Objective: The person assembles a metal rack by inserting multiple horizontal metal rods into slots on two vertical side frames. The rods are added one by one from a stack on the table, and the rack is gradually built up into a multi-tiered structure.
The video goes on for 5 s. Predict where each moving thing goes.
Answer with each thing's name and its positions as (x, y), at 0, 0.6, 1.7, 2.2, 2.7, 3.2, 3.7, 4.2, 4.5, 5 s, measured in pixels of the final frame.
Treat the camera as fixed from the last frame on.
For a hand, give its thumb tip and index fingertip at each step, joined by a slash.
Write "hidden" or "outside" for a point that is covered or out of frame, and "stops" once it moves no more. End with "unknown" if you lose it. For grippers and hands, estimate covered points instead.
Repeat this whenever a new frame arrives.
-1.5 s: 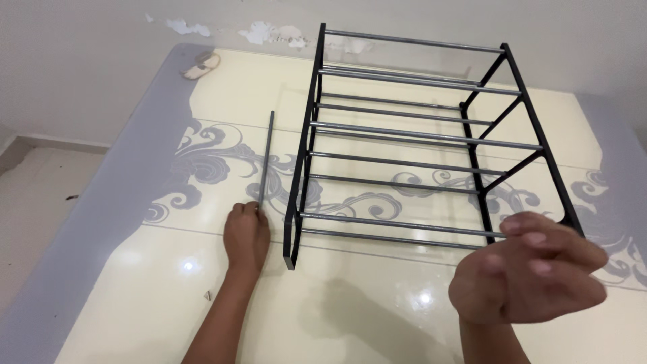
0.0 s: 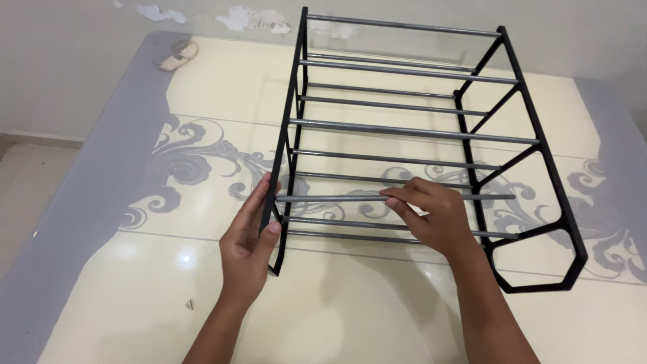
gray metal rod: (396, 198) (422, 210) (418, 208) (424, 202) (422, 203) (428, 209) (406, 199) (414, 185) (414, 182) (457, 163)
black-framed metal rack: (402, 150) (402, 154) (413, 148) (416, 142) (418, 142) (421, 151) (405, 147) (412, 141) (408, 143) (437, 150)
left hand: (278, 221)/(264, 182) (284, 222)/(270, 183) (406, 212)/(416, 195) (406, 207)/(421, 193) (407, 207)/(422, 194) (302, 163)/(283, 122) (266, 137)/(275, 118) (391, 195)/(394, 170) (413, 229)/(421, 216) (411, 228)/(428, 203)
right hand: (386, 199)/(384, 190) (393, 208)/(395, 201) (564, 232)/(561, 222) (566, 230)/(568, 216) (558, 233)/(568, 232) (644, 183)/(596, 154) (573, 162)/(545, 142) (418, 197)/(415, 175) (414, 192)/(408, 176) (453, 220)/(459, 207)

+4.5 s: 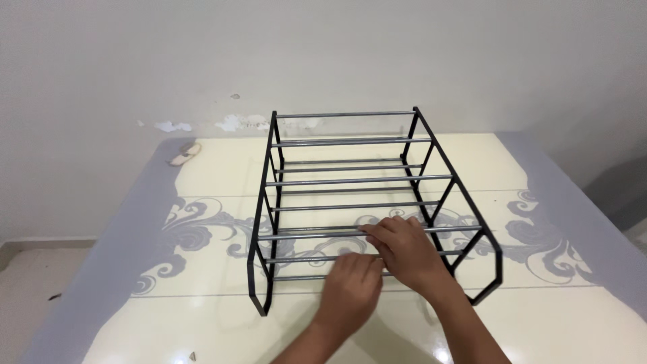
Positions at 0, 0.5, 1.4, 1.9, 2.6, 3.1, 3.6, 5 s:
gray metal rod: (368, 233) (384, 210) (399, 164) (368, 80) (360, 42) (341, 22) (333, 16) hidden
black-framed metal rack: (356, 202) (364, 202) (374, 209) (363, 174) (355, 132) (338, 113) (336, 107) (341, 77)
left hand: (375, 273)/(378, 260) (365, 268)/(373, 245) (399, 313)/(399, 289) (377, 245)/(378, 220) (339, 203)/(343, 174) (323, 194)/(317, 165) (307, 196)/(302, 170) (326, 172)/(317, 156)
right hand: (370, 241)/(363, 229) (384, 252)/(384, 240) (442, 243)/(431, 235) (419, 261)/(407, 257) (395, 197)/(388, 170) (384, 195)/(386, 166) (385, 201)/(391, 174) (401, 173)/(404, 149)

